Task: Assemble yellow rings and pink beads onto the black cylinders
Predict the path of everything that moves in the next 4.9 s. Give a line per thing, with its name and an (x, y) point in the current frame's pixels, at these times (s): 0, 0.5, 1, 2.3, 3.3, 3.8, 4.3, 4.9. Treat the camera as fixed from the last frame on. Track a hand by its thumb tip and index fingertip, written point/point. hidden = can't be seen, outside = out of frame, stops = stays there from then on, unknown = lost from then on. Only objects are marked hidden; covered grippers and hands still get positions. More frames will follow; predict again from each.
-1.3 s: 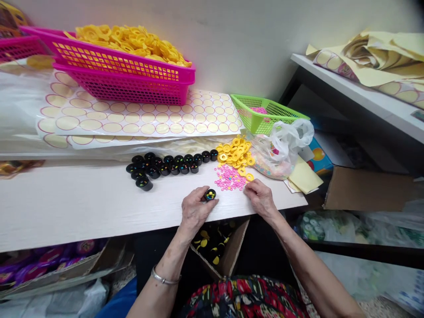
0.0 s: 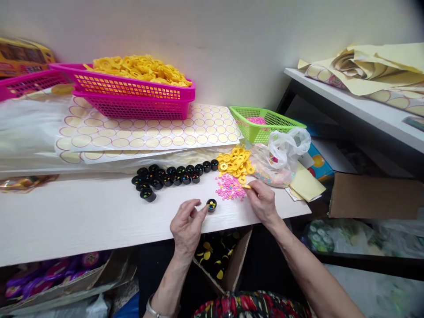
black cylinder: (211, 205) (211, 205) (211, 205) (211, 211) (216, 220) (218, 222) (220, 224) (223, 233)
yellow ring with tab: (246, 186) (211, 207) (212, 204) (210, 206) (217, 215) (225, 218) (220, 222) (225, 230)
left hand: (208, 209)/(203, 201) (209, 204)/(207, 204) (208, 200)/(207, 202) (209, 194)/(208, 206) (223, 226)/(213, 202) (232, 232)/(231, 216) (230, 236)/(227, 216) (236, 248)/(237, 228)
right hand: (247, 190)/(244, 192) (212, 214)/(210, 208) (212, 211)/(209, 207) (209, 195)/(211, 202) (216, 220)/(218, 209) (220, 228)/(218, 219) (222, 213)/(214, 216) (225, 242)/(215, 228)

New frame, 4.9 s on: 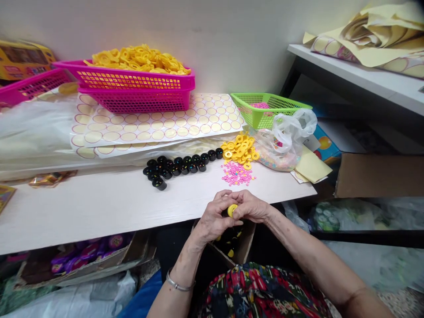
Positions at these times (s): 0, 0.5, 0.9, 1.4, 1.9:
black cylinder: (231, 212) (222, 214) hidden hidden hidden
yellow ring with tab: (233, 210) (223, 212) (229, 234) hidden hidden
left hand: (244, 225)/(244, 208) (234, 228)/(232, 209) (227, 244)/(234, 231) (235, 243)/(237, 239) (213, 188)/(212, 189)
right hand: (233, 219)/(223, 208) (227, 199)/(224, 193) (248, 175)/(246, 176) (245, 178)/(240, 180) (251, 189)/(250, 194)

